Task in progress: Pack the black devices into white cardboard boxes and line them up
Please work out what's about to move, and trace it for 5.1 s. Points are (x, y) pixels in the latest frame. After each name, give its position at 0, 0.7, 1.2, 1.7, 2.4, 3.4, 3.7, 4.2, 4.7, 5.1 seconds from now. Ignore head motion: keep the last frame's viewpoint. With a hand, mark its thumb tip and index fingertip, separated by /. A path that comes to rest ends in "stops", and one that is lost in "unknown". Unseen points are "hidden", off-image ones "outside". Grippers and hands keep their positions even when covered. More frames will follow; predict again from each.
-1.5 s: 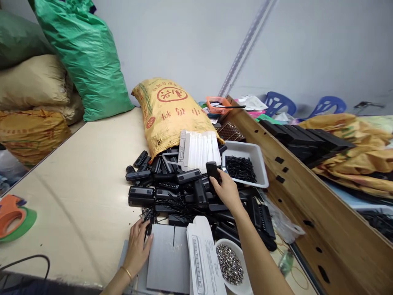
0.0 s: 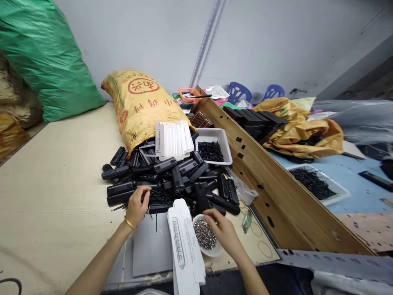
black oblong device: hidden hidden hidden hidden hidden hidden hidden (134, 201) (147, 208) (151, 213)
black oblong device: (201, 197) (204, 182) (197, 174) hidden hidden hidden hidden hidden hidden hidden
left hand: (149, 194)/(152, 192) (187, 271)/(188, 238) (186, 272)/(187, 237) (184, 272)/(184, 237) (162, 224)/(165, 220) (178, 244)/(174, 219) (164, 224)/(163, 211) (138, 199)/(137, 195) (149, 205)/(147, 199) (152, 210)/(151, 200)
right hand: (205, 215)/(203, 214) (206, 185)/(211, 181) (192, 174)/(191, 173) (190, 224)/(186, 214) (187, 215)/(185, 216) (183, 197)/(183, 187) (184, 179)/(185, 172) (176, 196)/(176, 197) (203, 228)/(202, 231) (195, 227)/(194, 229)

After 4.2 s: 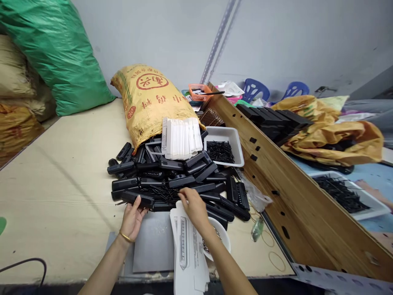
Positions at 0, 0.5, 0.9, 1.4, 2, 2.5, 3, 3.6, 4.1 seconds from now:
white cardboard box: (189, 248) (189, 248) (189, 248) (189, 248) (189, 248) (189, 248) (189, 248) (189, 245) (178, 232)
black oblong device: (138, 198) (150, 206) (154, 212) (150, 214) (149, 214) (136, 222) (147, 205) (151, 180) hidden
left hand: (141, 196)/(141, 192) (152, 204)/(151, 197) (155, 208)/(154, 198) (150, 208)/(152, 203) (150, 209)/(151, 201) (149, 224)/(147, 211) (151, 205)/(147, 197) (157, 179)/(153, 171) (185, 215)/(192, 213)
right hand: (181, 196)/(180, 198) (208, 232)/(207, 235) (200, 231)/(199, 232) (172, 220)/(171, 218) (173, 222)/(170, 224) (187, 216)/(184, 214) (198, 220)/(195, 216) (201, 216)/(202, 218) (197, 198)/(201, 204)

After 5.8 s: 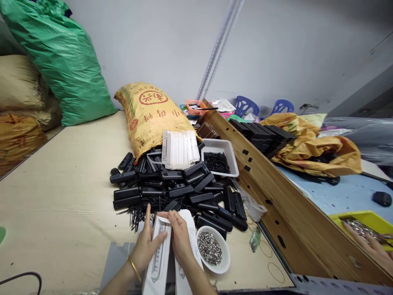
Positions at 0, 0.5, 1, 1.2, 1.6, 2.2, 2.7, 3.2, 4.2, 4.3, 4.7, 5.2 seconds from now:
white cardboard box: (158, 254) (155, 258) (151, 261) (148, 260) (129, 214) (141, 211) (131, 211) (146, 212) (157, 225) (156, 224) (108, 230) (79, 232)
right hand: (168, 211)/(164, 216) (169, 210)/(165, 218) (166, 223)/(160, 224) (167, 227)/(163, 223) (159, 217)/(151, 214) (154, 197)/(153, 200) (153, 197)/(155, 199) (157, 207)/(155, 208) (164, 219)/(160, 213) (163, 224)/(158, 218) (194, 220)/(190, 215) (218, 251)/(210, 245)

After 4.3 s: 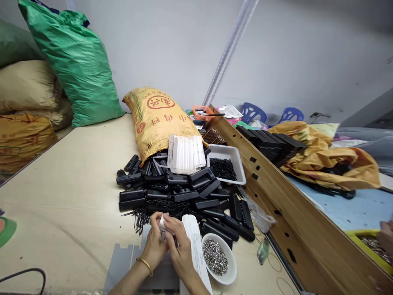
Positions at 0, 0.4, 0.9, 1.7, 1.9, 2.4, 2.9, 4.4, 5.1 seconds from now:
white cardboard box: (163, 229) (114, 231) (82, 232) stops
white cardboard box: (194, 256) (194, 256) (194, 256) (194, 256) (194, 256) (194, 256) (194, 256) (183, 252) (180, 250)
black oblong device: hidden hidden hidden (176, 210) (163, 218) (165, 223) (167, 219) hidden hidden
left hand: (173, 233)/(163, 216) (126, 219)/(118, 207) (157, 209)/(158, 199) (174, 203)/(171, 197) (163, 213)/(163, 207) (163, 217)/(165, 212) (163, 219)/(160, 207) (181, 232)/(191, 231) (187, 238)/(177, 211)
right hand: (169, 229)/(164, 222) (201, 228)/(196, 222) (224, 262)/(216, 255) (218, 244)/(216, 245) (201, 234)/(198, 232) (188, 232)/(185, 235) (193, 235)/(191, 231) (198, 220)/(200, 219) (196, 223)/(193, 219)

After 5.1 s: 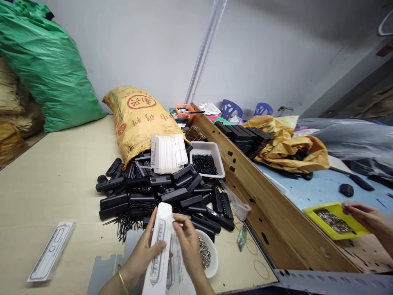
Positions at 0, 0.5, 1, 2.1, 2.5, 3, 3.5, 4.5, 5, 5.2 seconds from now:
white cardboard box: (159, 250) (154, 254) (153, 255) (144, 218) (129, 218) (147, 221) (146, 223) (97, 234) (49, 258) (49, 258)
black oblong device: hidden hidden hidden hidden (130, 218) (147, 220) hidden hidden hidden hidden
left hand: (165, 237)/(158, 211) (159, 221)/(149, 208) (164, 231)/(148, 204) (146, 227)/(142, 205) (135, 225)/(128, 204) (151, 227)/(142, 204) (155, 230)/(145, 210) (111, 222)/(104, 213) (98, 216)/(96, 205) (117, 208)/(121, 201)
right hand: (175, 221)/(173, 217) (164, 216)/(163, 211) (164, 211)/(162, 213) (172, 189)/(181, 171) (156, 209)/(156, 214) (166, 199)/(167, 193) (151, 220)/(149, 220) (166, 222)/(160, 215) (199, 234)/(196, 237) (198, 235)/(196, 240)

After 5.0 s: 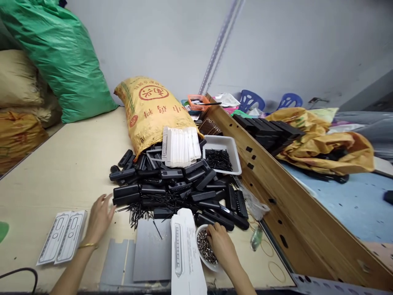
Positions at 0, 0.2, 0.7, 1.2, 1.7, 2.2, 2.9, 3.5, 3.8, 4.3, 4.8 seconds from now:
white cardboard box: (185, 253) (185, 253) (185, 253) (185, 253) (185, 253) (185, 253) (185, 253) (185, 253) (185, 253) (190, 259) (190, 245)
black oblong device: (126, 191) (126, 190) (136, 206) (157, 219) (159, 220) (150, 236) (139, 209) (128, 206) (135, 209) (183, 189) (186, 197)
left hand: (113, 205)/(110, 194) (129, 199)/(133, 192) (137, 210)/(133, 196) (148, 205)/(153, 203) (149, 212)/(155, 207) (148, 228)/(147, 219) (136, 200)/(138, 196) (125, 197)/(128, 194) (135, 197)/(139, 195) (190, 189)/(188, 179) (181, 233)/(190, 238)
right hand: (212, 231)/(208, 234) (210, 232)/(208, 236) (205, 228)/(203, 228) (179, 230)/(177, 233) (178, 231)/(175, 233) (177, 228)/(175, 227) (157, 222)/(155, 222) (141, 258)/(140, 250) (175, 208)/(172, 203) (191, 245)/(187, 223) (190, 218)/(194, 218)

